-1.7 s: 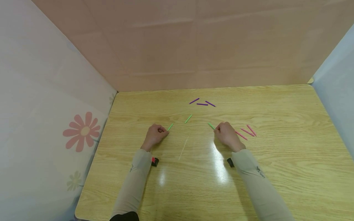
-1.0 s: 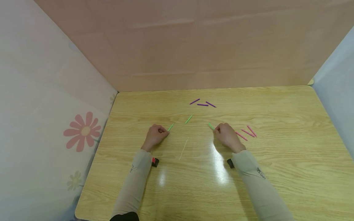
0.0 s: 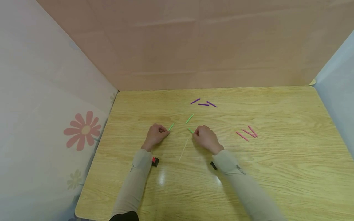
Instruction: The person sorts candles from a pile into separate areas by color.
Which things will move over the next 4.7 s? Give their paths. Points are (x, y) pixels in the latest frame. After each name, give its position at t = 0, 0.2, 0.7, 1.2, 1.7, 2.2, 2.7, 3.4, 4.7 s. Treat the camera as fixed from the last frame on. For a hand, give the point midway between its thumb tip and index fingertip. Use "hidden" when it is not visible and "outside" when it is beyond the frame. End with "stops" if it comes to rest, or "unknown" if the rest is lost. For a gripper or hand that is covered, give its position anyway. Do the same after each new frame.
green candle: (171, 127) (171, 127) (171, 127) (171, 127) (172, 127) (172, 127) (171, 127) (171, 126) (180, 135)
left hand: (170, 133) (170, 133) (170, 133) (170, 133) (170, 134) (170, 134) (170, 134) (169, 133) (177, 139)

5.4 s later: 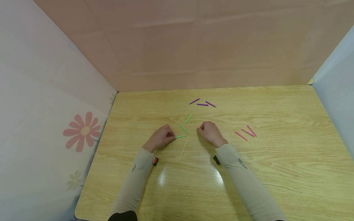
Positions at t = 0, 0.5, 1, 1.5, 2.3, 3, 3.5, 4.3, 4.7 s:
left hand: (177, 140) (177, 139) (178, 139) (178, 136) (182, 122) (187, 123) stops
right hand: (202, 132) (203, 132) (206, 131) (231, 130) (249, 139) stops

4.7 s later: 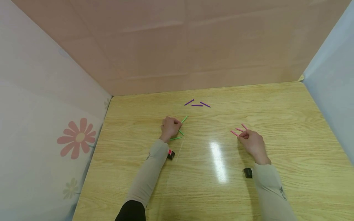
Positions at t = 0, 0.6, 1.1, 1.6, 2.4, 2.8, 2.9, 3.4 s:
green candle: (184, 120) (178, 120) (172, 125) (171, 129) stops
left hand: (184, 125) (177, 126) (170, 131) (169, 135) stops

